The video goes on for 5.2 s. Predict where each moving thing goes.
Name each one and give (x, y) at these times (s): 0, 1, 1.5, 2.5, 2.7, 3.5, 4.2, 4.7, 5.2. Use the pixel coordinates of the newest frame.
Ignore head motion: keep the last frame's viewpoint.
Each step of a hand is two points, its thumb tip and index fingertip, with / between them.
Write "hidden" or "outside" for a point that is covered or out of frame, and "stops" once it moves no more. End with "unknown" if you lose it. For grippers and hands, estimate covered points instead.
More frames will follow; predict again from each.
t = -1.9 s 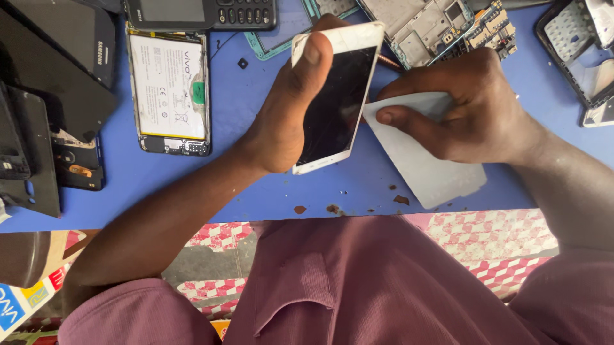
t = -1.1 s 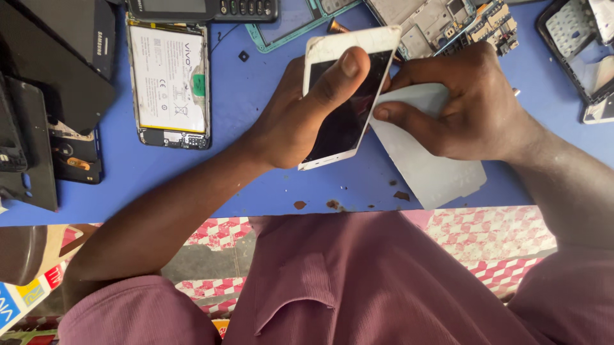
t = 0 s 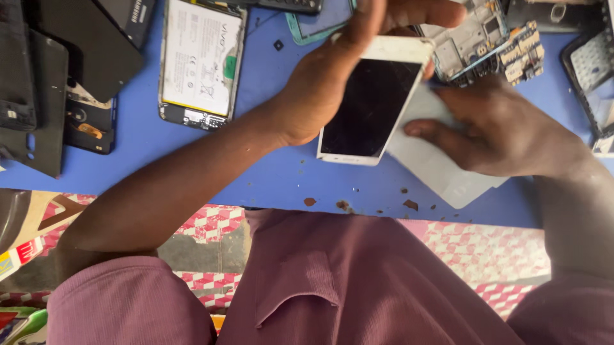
white smartphone with cracked screen: (372, 105) (355, 104) (356, 113) (377, 107) (375, 109) (369, 103) (374, 108) (412, 50) (412, 50)
thin grey plastic sheet: (441, 155) (442, 122) (439, 135) (432, 145) (430, 140) (422, 132) (438, 131) (456, 108) (473, 90)
left hand: (360, 9)/(439, 28) outside/(391, 75) outside/(400, 79) (357, 17)/(382, 34) (364, 28)/(391, 41) (348, 16)/(382, 31) (354, 21)/(393, 28) (420, 86)/(423, 54) (419, 93)/(413, 81)
right hand: (419, 139)/(421, 120) (444, 112)/(448, 96) (423, 118)/(426, 100) (415, 129)/(414, 116) (415, 118)/(417, 113) (407, 109)/(406, 94) (422, 105)/(420, 98) (454, 74)/(446, 67) (480, 47)/(470, 52)

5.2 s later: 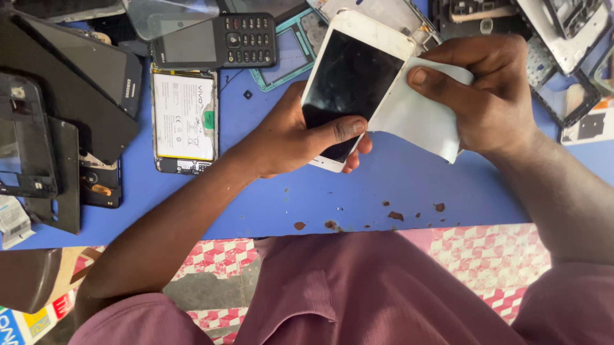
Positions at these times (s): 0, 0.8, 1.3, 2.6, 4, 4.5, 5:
white smartphone with cracked screen: (354, 90) (359, 91) (347, 90) (343, 83) (324, 72) (326, 72) (338, 63)
thin grey plastic sheet: (422, 111) (433, 104) (414, 91) (402, 89) (383, 23) (386, 25) (392, 25)
left hand: (365, 124)/(364, 114) (366, 124)/(366, 114) (357, 114)/(362, 105) (299, 43)/(364, 77) (326, 146)/(365, 85) (324, 143)/(367, 107) (360, 152)/(372, 69)
right hand: (417, 76)/(413, 80) (426, 76)/(433, 63) (383, 139)/(410, 33) (381, 119)/(420, 29) (377, 131)/(386, 105) (377, 130)/(390, 107) (382, 126)/(400, 105)

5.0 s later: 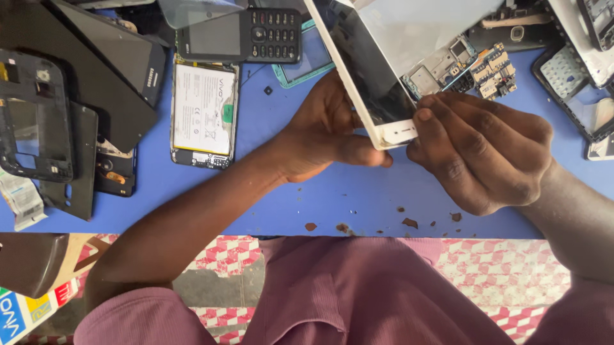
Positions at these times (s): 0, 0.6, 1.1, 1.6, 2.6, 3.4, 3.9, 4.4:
white smartphone with cracked screen: (361, 65) (365, 66) (376, 74) (383, 78) (377, 83) (392, 134) (392, 132) (389, 137)
thin grey plastic sheet: (420, 27) (445, 29) (450, 41) (447, 45) (437, 49) (477, 121) (487, 121) (504, 111)
left hand: (378, 159)/(396, 72) (350, 116)/(385, 105) (360, 141)/(394, 114) (378, 149)/(403, 123) (368, 116)/(392, 111) (375, 180)/(402, 144) (364, 179)/(403, 158) (362, 177)/(392, 143)
right hand: (403, 133)/(424, 112) (411, 129)/(426, 110) (410, 147)/(422, 132) (400, 155)/(414, 140) (399, 155)/(414, 146) (452, 114)/(459, 86) (472, 92)/(484, 80) (491, 83)/(491, 72)

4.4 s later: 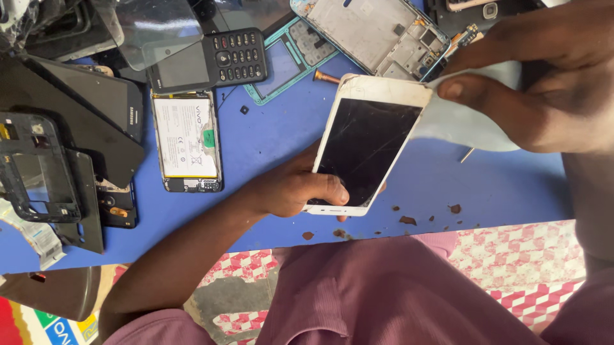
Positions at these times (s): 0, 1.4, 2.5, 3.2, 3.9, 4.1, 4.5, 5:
white smartphone with cracked screen: (366, 148) (379, 180) (377, 183) (375, 185) (374, 180) (370, 172) (364, 149) (376, 170)
thin grey plastic sheet: (465, 117) (470, 157) (463, 165) (463, 157) (467, 149) (467, 109) (497, 31) (533, 55)
left hand: (343, 192)/(373, 152) (352, 220)/(384, 204) (340, 227)/(379, 214) (344, 228)/(375, 213) (341, 224)/(374, 209) (335, 222)/(380, 201) (345, 203)/(392, 169) (350, 217)/(400, 194)
right hand: (448, 89)/(445, 78) (439, 129)/(439, 125) (448, 144)/(449, 144) (434, 123)/(435, 119) (430, 115)/(431, 102) (439, 100)/(446, 80) (529, 21)/(507, 1) (468, 65)/(484, 46)

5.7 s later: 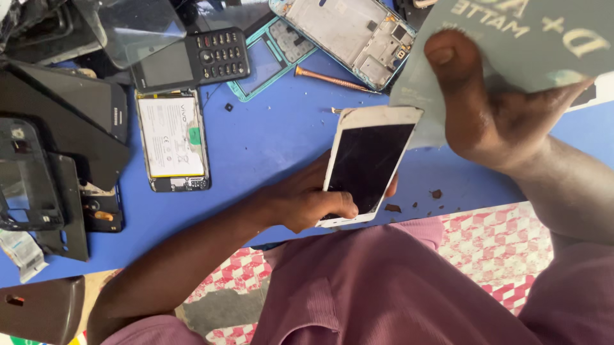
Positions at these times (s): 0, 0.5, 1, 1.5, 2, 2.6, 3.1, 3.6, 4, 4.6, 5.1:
white smartphone with cracked screen: (369, 165) (360, 168) (343, 139) (339, 151) (345, 154) (341, 142) (328, 147) (320, 138) (322, 138) (338, 149) (341, 151)
thin grey plastic sheet: (489, 53) (478, 54) (468, 53) (460, 76) (440, 138) (434, 139) (430, 63) (433, 44) (446, 29) (441, 64) (431, 120)
left hand: (347, 215)/(388, 187) (351, 214)/(378, 193) (265, 95)/(383, 115) (277, 109)/(377, 132) (299, 113)/(379, 136) (281, 87)/(370, 125) (265, 100)/(366, 138) (239, 97)/(356, 112) (245, 105)/(357, 121) (271, 127)/(366, 131) (277, 134)/(365, 142)
right hand: (455, 59)/(506, 18) (433, 81)/(453, 38) (410, 67)/(419, 46) (458, 99)/(463, 36) (423, 153)/(431, 120) (408, 109)/(410, 92) (462, 69)/(456, 55) (449, 70)/outside (451, 66)/(455, 11) (441, 98)/(451, 66) (438, 87)/(430, 84)

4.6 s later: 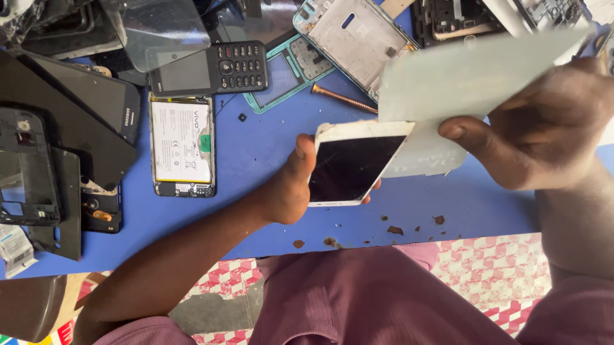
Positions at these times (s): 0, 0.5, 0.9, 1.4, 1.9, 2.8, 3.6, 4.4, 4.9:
white smartphone with cracked screen: (353, 166) (358, 168) (361, 172) (361, 171) (351, 164) (356, 182) (351, 180) (362, 178) (366, 180)
thin grey plastic sheet: (456, 96) (444, 145) (460, 106) (454, 119) (451, 107) (446, 141) (440, 145) (452, 132) (466, 113)
left hand: (296, 141)/(377, 150) (304, 147)/(377, 161) (331, 136)/(351, 168) (323, 130)/(357, 165) (316, 121)/(364, 163) (342, 129)/(380, 155) (345, 127)/(365, 148) (342, 133)/(344, 166) (328, 142)/(337, 177)
right hand: (454, 126)/(466, 98) (451, 116)/(445, 113) (463, 124)/(470, 93) (451, 124)/(460, 102) (448, 113)/(451, 103) (428, 140)/(431, 128) (425, 133)/(433, 132) (448, 114)/(462, 93) (452, 113)/(481, 86)

